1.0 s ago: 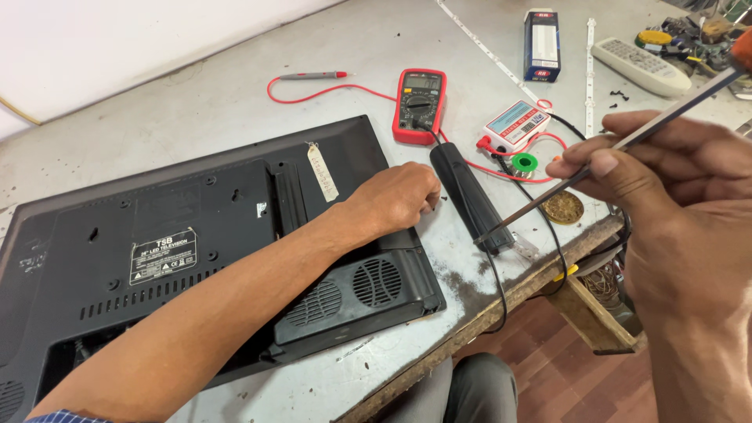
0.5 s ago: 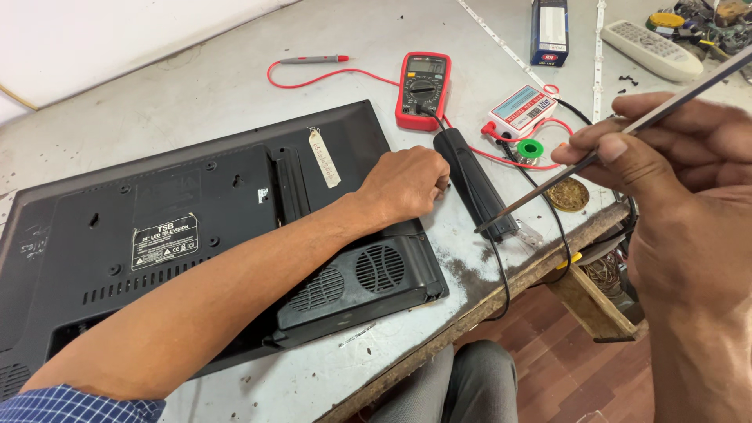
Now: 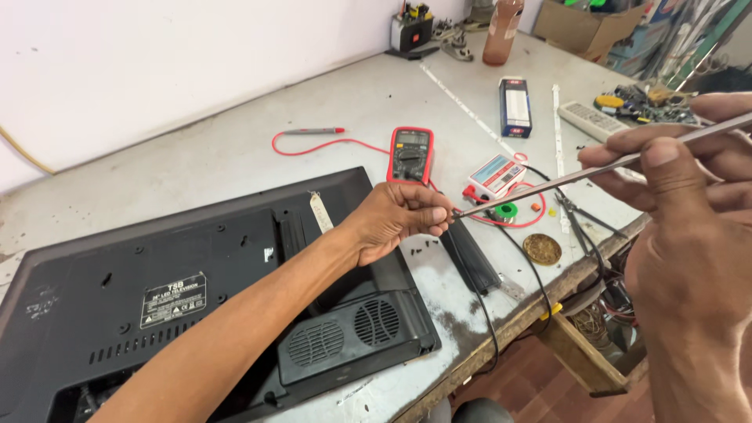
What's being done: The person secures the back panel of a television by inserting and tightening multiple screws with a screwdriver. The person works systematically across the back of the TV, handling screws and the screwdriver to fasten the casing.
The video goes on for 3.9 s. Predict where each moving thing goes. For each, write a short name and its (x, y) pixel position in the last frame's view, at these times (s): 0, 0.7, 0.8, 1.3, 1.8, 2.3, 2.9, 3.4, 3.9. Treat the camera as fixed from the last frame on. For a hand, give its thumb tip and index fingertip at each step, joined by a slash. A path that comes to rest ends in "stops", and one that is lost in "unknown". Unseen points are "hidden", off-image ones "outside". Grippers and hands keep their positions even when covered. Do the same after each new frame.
long screwdriver with orange handle: (652, 152) (657, 129) (652, 126) (614, 103) (581, 60) (411, 49) (379, 46) (376, 48) (355, 52)
small black screw: (454, 216) (447, 202) (447, 196) (433, 177) (412, 163) (348, 156) (339, 155) stops
left hand: (440, 213)/(449, 208) (435, 199)/(446, 199) (433, 197)/(443, 194) (422, 180)/(431, 174) (376, 155)/(377, 147) (347, 169)/(357, 163) (335, 165)/(351, 163) stops
right hand: (657, 144)/(691, 113) (645, 128)/(677, 102) (641, 130)/(675, 104) (609, 109)/(637, 80) (559, 64)/(589, 27) (397, 69)/(399, 48) (368, 69)/(368, 50) (365, 69)/(365, 51) (354, 72)/(346, 55)

